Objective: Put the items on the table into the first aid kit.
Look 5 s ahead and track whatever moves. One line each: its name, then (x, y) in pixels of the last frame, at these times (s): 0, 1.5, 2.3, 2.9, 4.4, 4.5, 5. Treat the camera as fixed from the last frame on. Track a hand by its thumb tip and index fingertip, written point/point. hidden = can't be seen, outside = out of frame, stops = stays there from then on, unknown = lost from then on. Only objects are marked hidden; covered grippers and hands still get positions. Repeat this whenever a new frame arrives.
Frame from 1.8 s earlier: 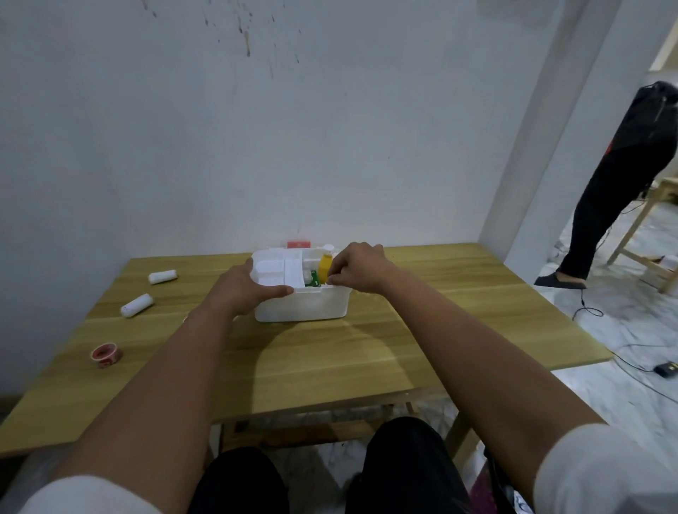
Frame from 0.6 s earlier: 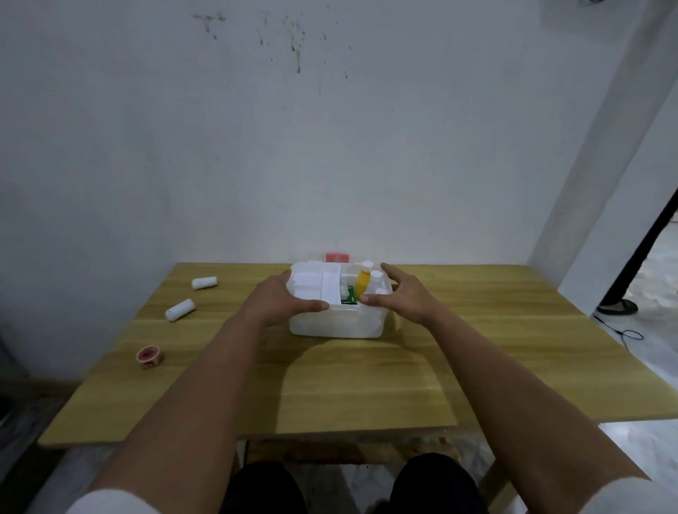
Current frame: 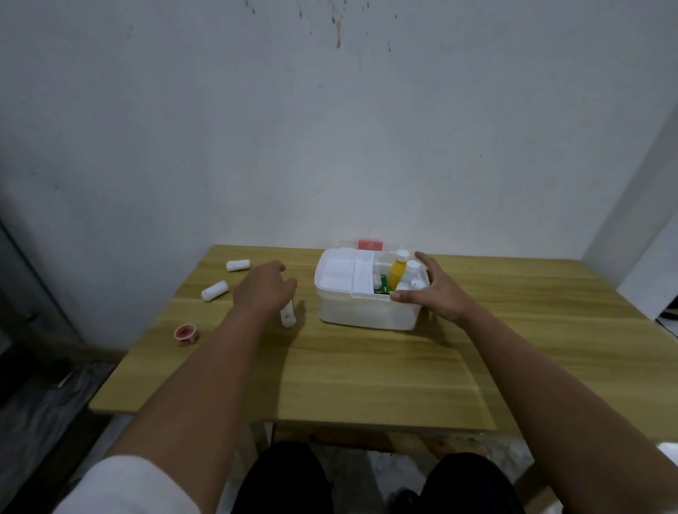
long white bandage roll: (287, 313) (365, 273) stops
small white gauze roll: (215, 290) (215, 290) (233, 279) (246, 271) hidden hidden (341, 267)
small white gauze roll: (238, 265) (238, 265) (238, 265) (244, 263) hidden hidden (341, 259)
left hand: (296, 275)/(282, 265) (376, 258)/(358, 255) (237, 281)/(226, 276) (251, 272)/(241, 277) (348, 267)/(343, 257) (346, 260)/(341, 254) (235, 296)/(225, 285)

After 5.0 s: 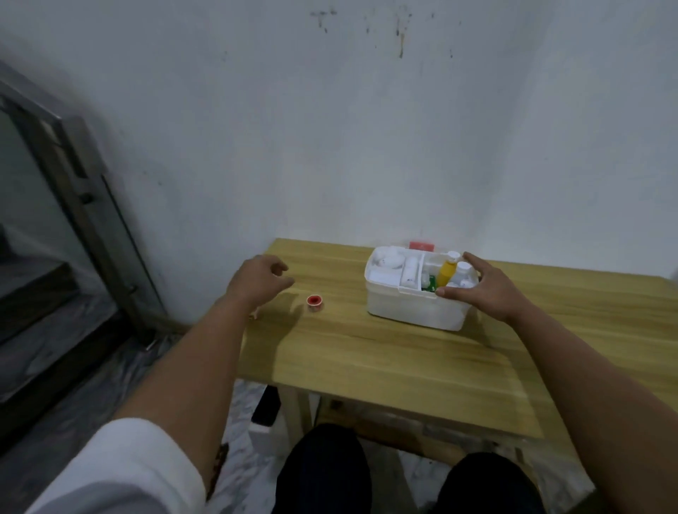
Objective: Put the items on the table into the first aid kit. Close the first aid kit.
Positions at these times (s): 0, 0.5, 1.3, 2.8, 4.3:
red and white tape roll: (252, 310) (252, 310) hidden hidden (382, 273)
red and white tape roll: (315, 302) (315, 302) (316, 303) (394, 270) (393, 271)
left hand: (293, 281)/(285, 271) (260, 314)/(253, 314) (323, 311)/(312, 288) (396, 273)/(390, 260) (382, 226)/(381, 246)
right hand: (438, 293)/(461, 254) (438, 293)/(464, 254) (437, 292)/(464, 255) (438, 291)/(466, 255) (467, 247)/(460, 255)

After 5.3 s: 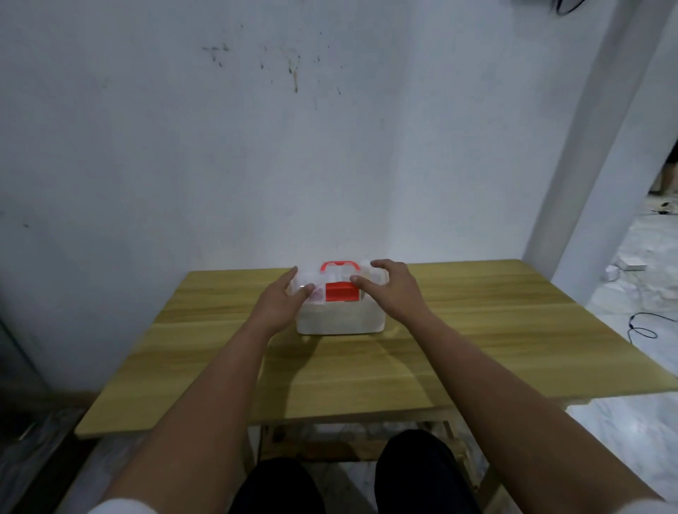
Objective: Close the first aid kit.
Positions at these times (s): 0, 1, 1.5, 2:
white first aid kit with clear lid and red latch: (340, 300) (343, 298) (343, 290) (347, 269)
left hand: (314, 283)/(296, 266) (336, 307)/(310, 263) (330, 296)/(297, 258) (330, 274)/(307, 241)
right hand: (353, 278)/(370, 265) (350, 308)/(371, 262) (350, 301)/(386, 261) (359, 275)/(387, 243)

